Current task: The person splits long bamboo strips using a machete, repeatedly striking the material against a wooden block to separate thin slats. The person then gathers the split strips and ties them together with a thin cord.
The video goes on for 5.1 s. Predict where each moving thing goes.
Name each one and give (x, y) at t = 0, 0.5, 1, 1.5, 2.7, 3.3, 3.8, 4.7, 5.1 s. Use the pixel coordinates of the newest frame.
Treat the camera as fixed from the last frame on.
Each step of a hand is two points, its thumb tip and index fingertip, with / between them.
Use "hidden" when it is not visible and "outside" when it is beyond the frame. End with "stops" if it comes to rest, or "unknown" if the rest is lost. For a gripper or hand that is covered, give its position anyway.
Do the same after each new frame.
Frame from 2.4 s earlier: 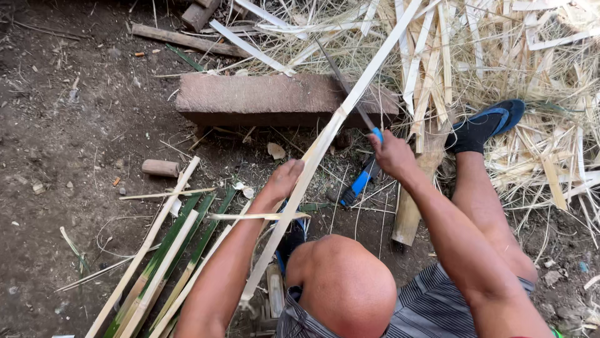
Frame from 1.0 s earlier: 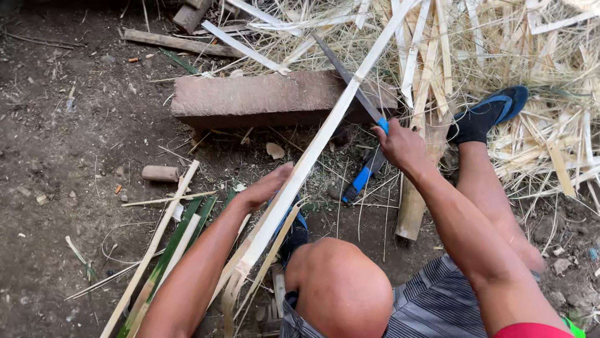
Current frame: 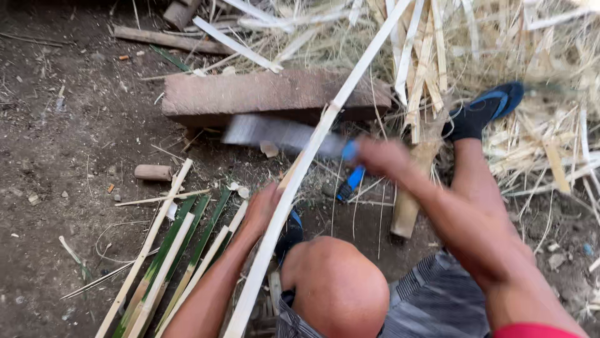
machete with blue handle: (300, 137) (340, 107) (329, 92) (350, 88) (323, 114) (298, 155) (380, 60) (370, 79) (377, 127)
long green-backed bamboo slat: (305, 160) (315, 155) (304, 150) (286, 170) (309, 142) (296, 169) (303, 181) (230, 180) (243, 174)
curled pale bamboo peel: hidden hidden hidden hidden (302, 205) (292, 218) (309, 211) (244, 219) (245, 87)
left hand: (279, 197)/(280, 195) (319, 171)/(296, 149) (290, 179)/(288, 190) (252, 215)/(253, 214) (301, 151)/(302, 166) (280, 188)/(278, 205) (300, 185)/(300, 200) (224, 189)/(226, 194) (195, 36)/(215, 40)
right hand: (355, 142)/(372, 144) (366, 141)/(383, 143) (356, 127)/(374, 124) (376, 124)/(393, 122) (361, 144)/(375, 149) (380, 129)/(393, 127) (387, 111)/(404, 113) (385, 112)/(398, 118) (382, 158)/(383, 168)

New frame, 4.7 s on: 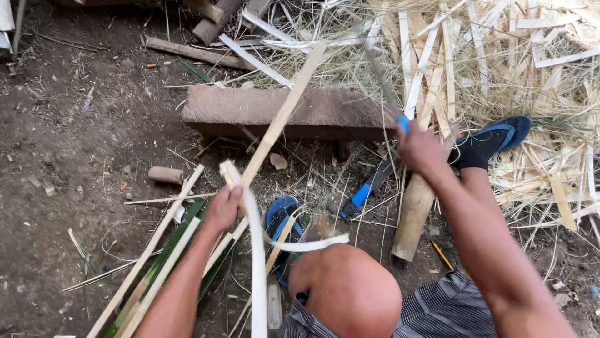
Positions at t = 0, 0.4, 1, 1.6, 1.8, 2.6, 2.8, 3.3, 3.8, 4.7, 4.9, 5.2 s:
machete with blue handle: (387, 92) (392, 139) (408, 161) (372, 128) (396, 143) (395, 152) (410, 131) (385, 139) (409, 139) (370, 151) (373, 155) (388, 161)
long green-backed bamboo slat: (246, 180) (261, 174) stops
curled pale bamboo peel: (255, 221) (268, 91) (304, 109) (300, 114) (360, 69) (356, 66) (371, 77) (424, 94) (435, 107) stops
long pale bamboo offcut: hidden hidden (350, 204) (350, 204) (350, 204) (350, 204) (350, 204) (354, 160) (355, 110) (467, 81) stops
thin tan bamboo offcut: hidden hidden hidden hidden hidden hidden hidden hidden hidden (365, 59) (368, 29) (335, 31)
left hand: (239, 189)/(240, 194) (228, 40)/(245, 44) (286, 152)/(292, 149) (276, 140)/(281, 138) (299, 73)/(293, 60) (381, 147)/(384, 147) (353, 151)/(354, 145) (319, 174)/(311, 172) (315, 149)/(303, 132) (369, 54)/(358, 65) (388, 24)/(397, 13) (336, 33)/(340, 22)
right hand: (400, 124)/(413, 132) (395, 169)/(396, 180) (409, 195)/(407, 195) (391, 170)/(393, 182) (401, 192)/(393, 201) (406, 195)/(396, 207) (415, 198)/(413, 196) (399, 180)/(399, 188) (405, 190)/(399, 200) (380, 189)/(376, 204) (385, 196)/(378, 210) (391, 204)/(381, 214)

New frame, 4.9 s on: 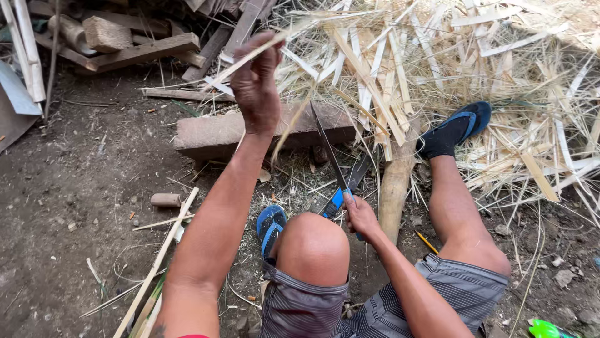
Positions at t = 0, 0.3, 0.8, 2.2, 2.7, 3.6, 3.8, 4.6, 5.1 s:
machete with blue handle: (333, 160) (345, 163) (347, 192) (355, 159) (312, 141) (267, 164) (322, 121) (287, 129) (313, 113)
long green-backed bamboo slat: (224, 185) (224, 185) (224, 185) (237, 173) (245, 207) (251, 205) (237, 227) (246, 211) (235, 220)
thin tan bamboo offcut: (258, 52) (256, 57) (282, 146) hidden hidden hidden hidden hidden hidden
left hand: (271, 45)/(279, 37) (256, 59)/(261, 50) (276, 159)/(281, 142) (243, 178)/(227, 161) (253, 208)/(255, 213) (258, 205)/(258, 212) (241, 230)/(240, 227) (248, 221)/(245, 209) (234, 230)/(233, 230)
right hand: (348, 196)/(346, 211) (352, 202)/(347, 214) (352, 214)/(359, 219) (353, 184)/(345, 189) (310, 189)/(320, 187) (301, 190)/(317, 188) (337, 147)/(353, 152) (304, 173)/(324, 172) (331, 146)/(345, 154)

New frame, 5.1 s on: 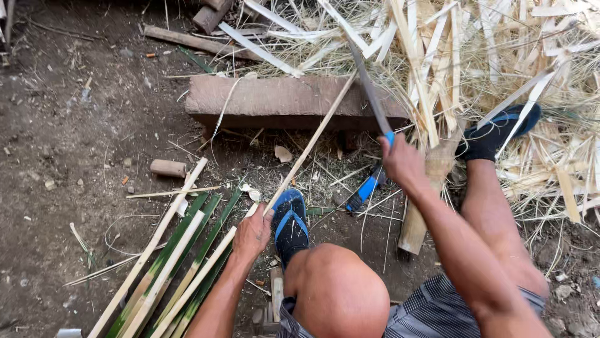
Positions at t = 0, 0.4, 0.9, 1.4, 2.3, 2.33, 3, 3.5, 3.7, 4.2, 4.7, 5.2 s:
machete with blue handle: (372, 96) (327, 129) (297, 175) (287, 184) (412, 81) (388, 86) (294, 184) (381, 123) (371, 139) (382, 151) stops
long green-backed bamboo slat: (272, 202) (269, 204) (273, 204) (278, 196) (269, 203) (265, 201) (267, 196) (255, 210) (249, 220) (256, 200) (245, 221) (302, 316)
left hand: (269, 212)/(266, 211) (270, 209)/(265, 212) (269, 213)/(267, 202) (278, 204)/(273, 199) (267, 208)/(267, 208) (268, 205)/(268, 207) (266, 203)/(265, 204) (272, 220)/(273, 216) (242, 241)/(250, 237) (232, 257)/(236, 221) (232, 294)/(203, 255) outside
right hand: (387, 136)/(399, 146) (368, 161)/(380, 152) (352, 197)/(357, 189) (331, 207)/(345, 200) (419, 110)/(435, 119) (403, 125)/(418, 130) (354, 185)/(356, 175) (366, 177)/(384, 173) (363, 166)/(374, 159) (277, 209)/(259, 195) (278, 251)/(267, 209) (491, 246)/(488, 179)

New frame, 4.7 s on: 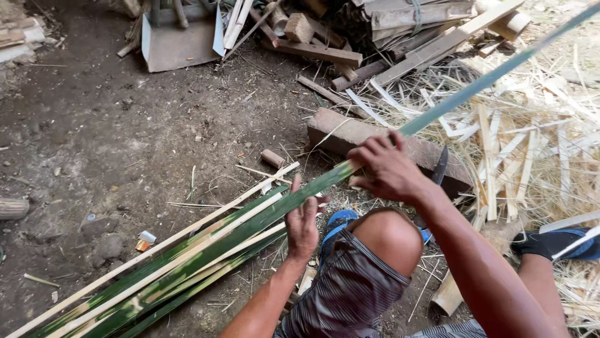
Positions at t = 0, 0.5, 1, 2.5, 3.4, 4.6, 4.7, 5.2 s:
machete with blue handle: (438, 174) (438, 174) (438, 174) (438, 174) (438, 174) (372, 190) (380, 177) (351, 195)
long green-backed bamboo slat: (323, 181) (357, 214) (413, 182) (562, 219) (488, 189) (364, 201) (357, 203) (354, 206)
left hand: (310, 200)/(299, 176) (464, 211)/(460, 170) outside (544, 303)/(543, 278) (502, 194)/(506, 201) (360, 205)/(353, 209) (355, 207)/(347, 210) (347, 208)/(341, 212)
right hand: (348, 188)/(351, 162) (490, 188)/(496, 161) outside (560, 246)/(556, 244) (512, 231)/(489, 228) (402, 226)/(415, 231) (394, 223)/(407, 229) (399, 221)/(409, 227)

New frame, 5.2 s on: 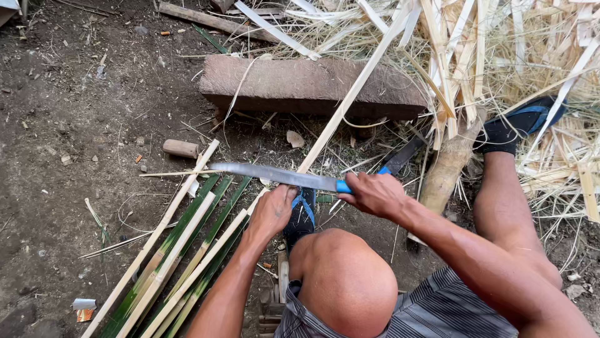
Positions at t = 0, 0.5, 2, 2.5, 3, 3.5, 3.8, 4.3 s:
machete with blue handle: (289, 177) (293, 159) (327, 141) (323, 146) (409, 98) (312, 160) (382, 93) (313, 143)
long green-backed bamboo slat: (302, 169) (295, 178) (292, 176) (293, 177) (296, 177) (300, 175) (299, 159) (294, 161)
left hand: (291, 190)/(287, 193) (282, 203)/(277, 206) (282, 204)/(272, 201) (284, 202)/(279, 205) (285, 204)/(286, 207) (293, 200)/(289, 208) (299, 165)/(298, 174) (292, 177)/(287, 164)
right hand: (355, 178)/(368, 178) (362, 179)/(365, 176) (379, 170)/(387, 168) (363, 181)/(379, 179) (405, 127)/(420, 138) (363, 181)/(377, 175) (403, 131)/(420, 139) (361, 172)/(376, 168)

